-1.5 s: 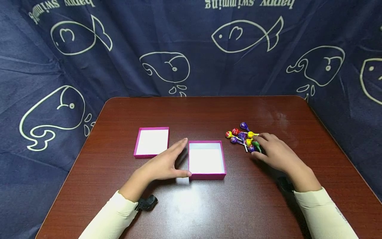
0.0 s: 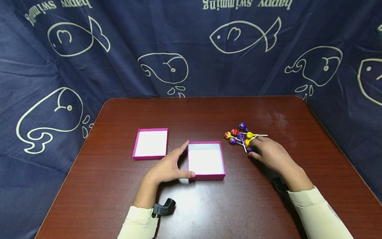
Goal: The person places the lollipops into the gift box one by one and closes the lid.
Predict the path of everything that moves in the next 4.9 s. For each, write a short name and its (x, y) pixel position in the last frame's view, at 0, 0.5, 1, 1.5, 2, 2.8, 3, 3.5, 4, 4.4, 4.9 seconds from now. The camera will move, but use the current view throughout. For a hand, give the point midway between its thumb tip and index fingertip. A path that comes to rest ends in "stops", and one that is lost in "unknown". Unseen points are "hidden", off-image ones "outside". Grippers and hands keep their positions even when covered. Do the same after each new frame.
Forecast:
purple lollipop: (249, 149) (250, 150) (249, 150) (248, 150) (240, 147) (215, 149) (211, 146) (202, 149) (196, 160) (194, 163) (192, 165)
right hand: (254, 151) (254, 151) (254, 151) (251, 150) (243, 149) (218, 151) (214, 148) (205, 152) (200, 161) (198, 165) (197, 164)

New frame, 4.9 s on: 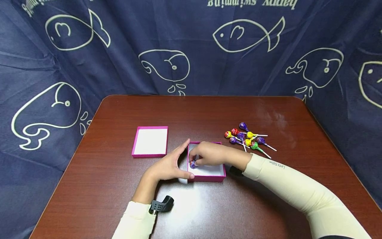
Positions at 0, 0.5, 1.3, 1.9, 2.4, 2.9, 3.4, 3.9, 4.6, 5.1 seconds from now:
purple lollipop: (193, 164) (193, 166) (192, 171) stops
purple lollipop: (232, 140) (232, 140) (232, 140) (232, 140) (232, 140) (232, 140) (232, 141) (229, 141) (211, 140) (197, 162)
right hand: (198, 163) (198, 163) (197, 169) (198, 166) (218, 135) (233, 138) (236, 142) (233, 142) (215, 143) (202, 163)

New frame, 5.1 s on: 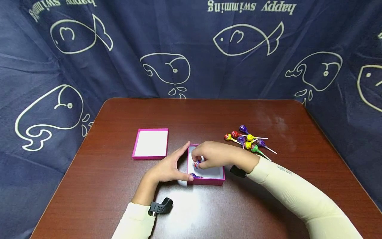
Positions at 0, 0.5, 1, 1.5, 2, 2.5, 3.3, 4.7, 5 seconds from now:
purple lollipop: (197, 164) (197, 168) (198, 174) stops
yellow and red lollipop: (228, 137) (228, 137) (228, 137) (228, 137) (228, 137) (227, 137) (227, 137) (211, 137) (204, 143)
right hand: (202, 165) (201, 169) (204, 173) (208, 151) (222, 132) (229, 135) (229, 138) (213, 139) (206, 146)

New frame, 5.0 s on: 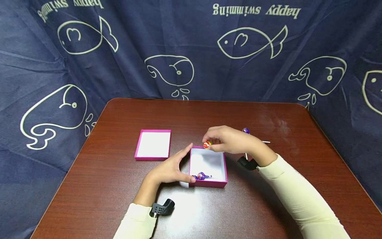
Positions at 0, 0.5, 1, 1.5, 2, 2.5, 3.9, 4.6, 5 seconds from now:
yellow and red lollipop: (207, 145) (198, 162) (196, 165) (196, 168) (196, 170) (195, 171) stops
right hand: (209, 148) (200, 165) (200, 166) (200, 170) (200, 171) (200, 172) (225, 136) (247, 128) (251, 131)

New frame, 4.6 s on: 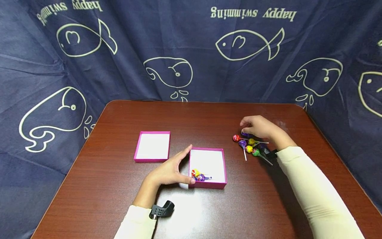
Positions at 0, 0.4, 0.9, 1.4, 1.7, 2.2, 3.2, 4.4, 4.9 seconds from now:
purple lollipop: (245, 133) (244, 133) (244, 132) (243, 129) (242, 127) (241, 127) (229, 132) (203, 154) (199, 165)
right hand: (246, 129) (250, 131) (248, 132) (247, 130) (247, 128) (246, 128) (233, 133) (206, 157) (204, 167)

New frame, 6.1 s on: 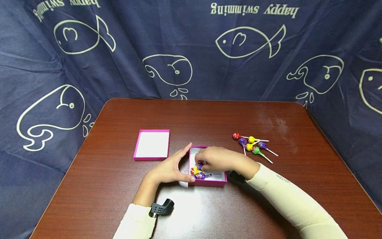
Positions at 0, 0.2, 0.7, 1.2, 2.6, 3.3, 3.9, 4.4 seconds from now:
red lollipop: (236, 136) (236, 136) (236, 136) hidden (235, 136) (229, 131) (221, 134) (211, 142)
right hand: (205, 168) (204, 169) (207, 157) (225, 139) (238, 136) (233, 133) (223, 136) (213, 144)

